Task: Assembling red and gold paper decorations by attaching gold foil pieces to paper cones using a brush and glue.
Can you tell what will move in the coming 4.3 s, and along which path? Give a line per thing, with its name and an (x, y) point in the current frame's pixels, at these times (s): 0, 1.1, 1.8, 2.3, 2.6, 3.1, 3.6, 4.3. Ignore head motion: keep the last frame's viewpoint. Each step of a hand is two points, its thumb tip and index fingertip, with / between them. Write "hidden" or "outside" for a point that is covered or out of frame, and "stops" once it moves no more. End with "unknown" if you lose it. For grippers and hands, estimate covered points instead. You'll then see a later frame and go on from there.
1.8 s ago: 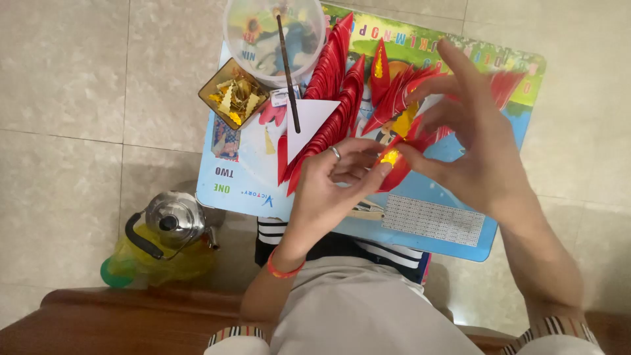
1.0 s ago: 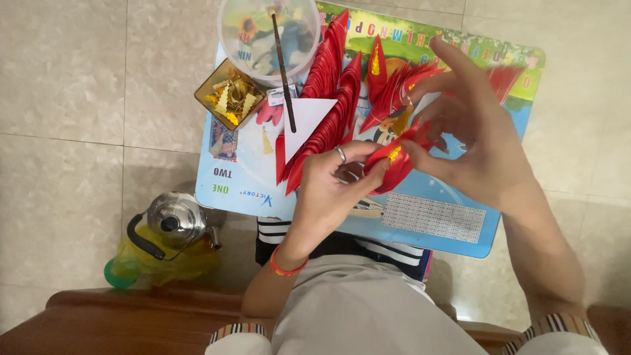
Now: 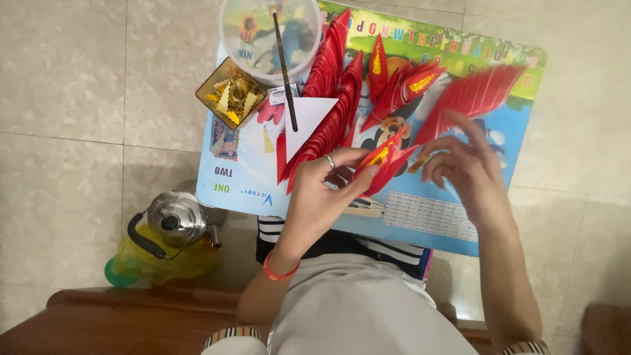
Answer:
red paper cone with gold foil: (380, 157) (407, 168) (392, 162) (393, 163) (392, 163) (392, 164) (394, 165) (412, 173)
red paper cone: (389, 173) (412, 182) (399, 178) (401, 179) (401, 179) (400, 180) (400, 181) (419, 186)
small gold foil piece: (418, 163) (440, 151) (461, 158) (465, 156) (466, 161) (454, 151) (442, 151) (423, 153)
left hand: (374, 171)/(375, 154) (393, 172)/(395, 164) (380, 166)/(384, 158) (382, 167)/(384, 158) (380, 167)/(384, 159) (379, 167)/(383, 162) (383, 167)/(385, 165) (397, 165)/(406, 166)
right hand: (455, 154)/(448, 113) (444, 166)/(458, 128) (463, 157)/(487, 130) (464, 163)/(489, 130) (466, 165)/(494, 130) (450, 173)/(466, 136) (492, 162)/(491, 145) (485, 164)/(451, 131)

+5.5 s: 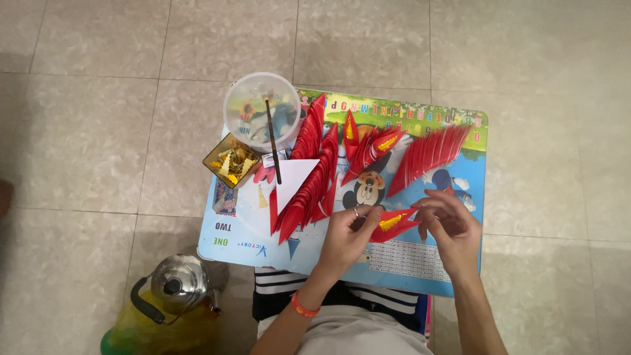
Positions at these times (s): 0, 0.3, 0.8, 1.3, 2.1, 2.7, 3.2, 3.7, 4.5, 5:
red paper cone with gold foil: (391, 220) (394, 222) (398, 217) (426, 172) (401, 139) (394, 142) stops
red paper cone: (396, 232) (399, 233) (398, 229) (378, 226) (372, 223) (371, 223) (351, 200) (314, 209) (261, 211) (267, 212)
left hand: (379, 214)/(385, 212) (383, 217)/(386, 216) (384, 218)/(386, 218) (373, 215)/(374, 215) (364, 211)/(369, 211) (360, 208)/(368, 212) (337, 191)/(343, 186) (306, 226)/(305, 211) (251, 227)/(250, 216) (256, 227)/(257, 216)
right hand: (427, 215)/(427, 192) (425, 218)/(427, 193) (423, 206)/(437, 176) (458, 157)/(475, 126) (428, 122)/(436, 97) (425, 131)/(424, 108) (373, 199)/(364, 164) (328, 195)/(316, 165) (268, 101)/(272, 95) (264, 106)/(281, 106)

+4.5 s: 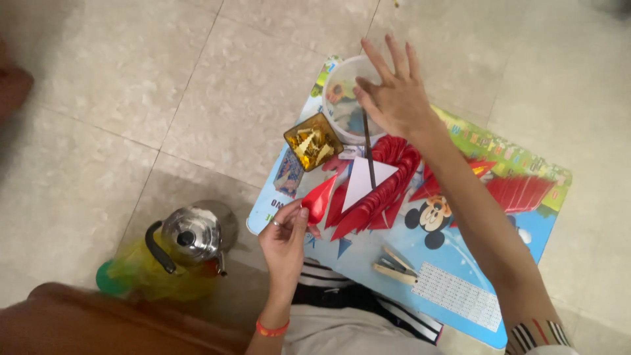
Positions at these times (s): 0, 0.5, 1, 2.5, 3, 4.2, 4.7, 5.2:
red paper cone: (318, 199) (324, 202) (324, 201) (402, 176) (397, 181) (390, 183) (332, 183) (320, 209)
left hand: (305, 213)/(304, 202) (311, 215)/(312, 204) (310, 213)/(311, 204) (383, 185)/(384, 170) (375, 186)/(380, 175) (365, 187)/(370, 176) (312, 191)/(317, 184) (303, 212)/(307, 206)
right hand: (358, 88)/(357, 81) (346, 91)/(358, 95) (359, 88)/(362, 93) (447, 207)/(420, 165) (454, 218)/(417, 172) (449, 213)/(416, 167) (424, 134)/(395, 118) (378, 78)/(369, 81)

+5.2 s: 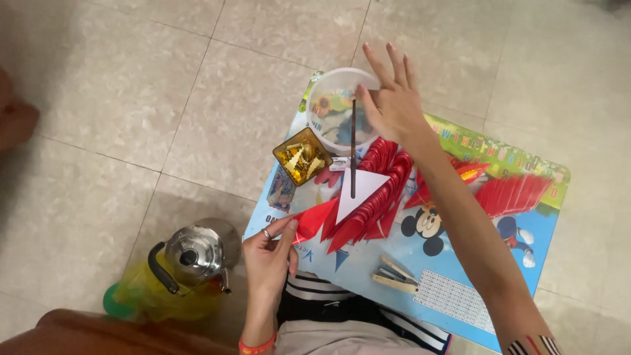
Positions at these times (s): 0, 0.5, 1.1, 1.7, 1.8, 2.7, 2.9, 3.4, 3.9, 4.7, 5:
red paper cone: (312, 221) (315, 221) (319, 187) (396, 190) (398, 191) (268, 221) (255, 222) (264, 217) (267, 217) (415, 182) (442, 180)
serrated gold foil piece: hidden hidden hidden hidden hidden hidden hidden hidden hidden (482, 181) (492, 162)
left hand: (294, 225)/(299, 218) (296, 225)/(300, 218) (296, 194)/(301, 185) (378, 198)/(378, 178) (376, 200)/(378, 180) (246, 231)/(254, 223) (235, 232)/(242, 225) (244, 229)/(247, 219) (247, 228)/(252, 217) (393, 195)/(392, 175) (424, 190)/(421, 170)
right hand: (362, 87)/(354, 90) (350, 96)/(352, 97) (379, 97)/(362, 92) (458, 220)/(414, 171) (461, 223)/(419, 172) (347, 196)/(338, 162) (296, 173)/(277, 147) (299, 153)/(269, 134) (306, 151)/(274, 128) (497, 182)/(526, 154) (520, 168)/(552, 142)

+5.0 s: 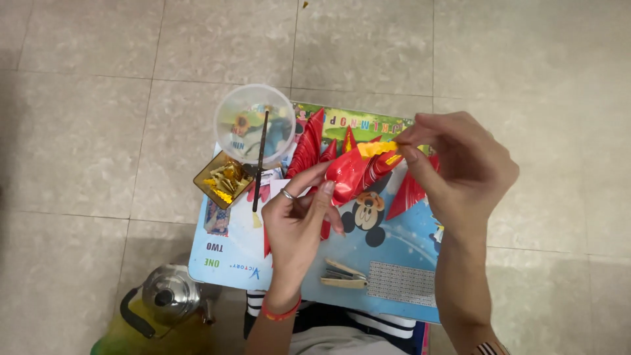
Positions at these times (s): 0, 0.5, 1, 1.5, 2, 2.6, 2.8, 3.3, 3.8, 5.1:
red paper cone: (347, 173) (357, 169) (358, 180) (358, 186) (346, 198) (344, 201) (346, 201) (346, 200) (347, 196) (346, 181)
serrated gold foil piece: (377, 149) (364, 188) (355, 187) (356, 189) (355, 193) (355, 198) (355, 198) (355, 197) (355, 191) (351, 177)
left hand: (329, 187)/(328, 167) (336, 187)/(336, 166) (340, 197)/(340, 176) (344, 203)/(341, 180) (350, 203)/(347, 191) (345, 206)/(348, 196) (345, 206)/(347, 196) (346, 204)/(350, 194) (345, 201)/(351, 189) (341, 188)/(343, 174)
right hand: (407, 149)/(423, 118) (387, 187)/(426, 116) (372, 184)/(416, 115) (374, 183)/(409, 112) (370, 193)/(395, 123) (371, 197)/(382, 146) (370, 196)/(379, 147) (371, 195)/(378, 150) (373, 185)/(379, 146) (367, 168)/(379, 124)

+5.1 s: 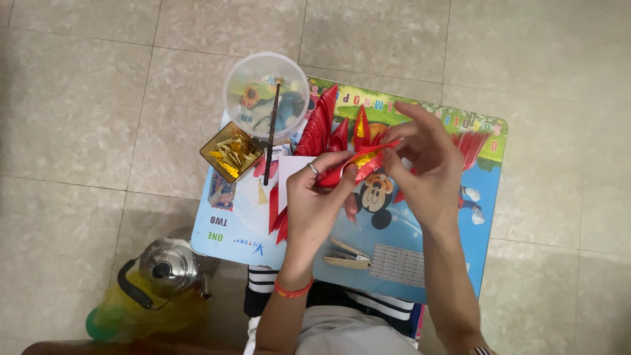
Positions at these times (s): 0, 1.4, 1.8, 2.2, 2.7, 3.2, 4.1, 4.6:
red paper cone: (360, 164) (424, 152) (425, 152) (411, 157) (425, 159) (402, 165) (404, 159) (405, 158)
serrated gold foil piece: (365, 160) (421, 150) (425, 151) (425, 146) (430, 155) (403, 163) (408, 155) (409, 153)
left hand: (354, 171)/(356, 157) (389, 179)/(382, 151) (379, 179)/(381, 159) (384, 182)/(381, 165) (382, 181)/(382, 163) (382, 180)/(382, 160) (388, 186)/(383, 169) (387, 182)/(380, 171)
right hand: (382, 152)/(399, 106) (427, 156)/(447, 133) (434, 153)/(453, 132) (418, 155)/(439, 134) (436, 157)/(455, 135) (413, 160)/(435, 131) (420, 154)/(440, 128) (421, 153)/(436, 132)

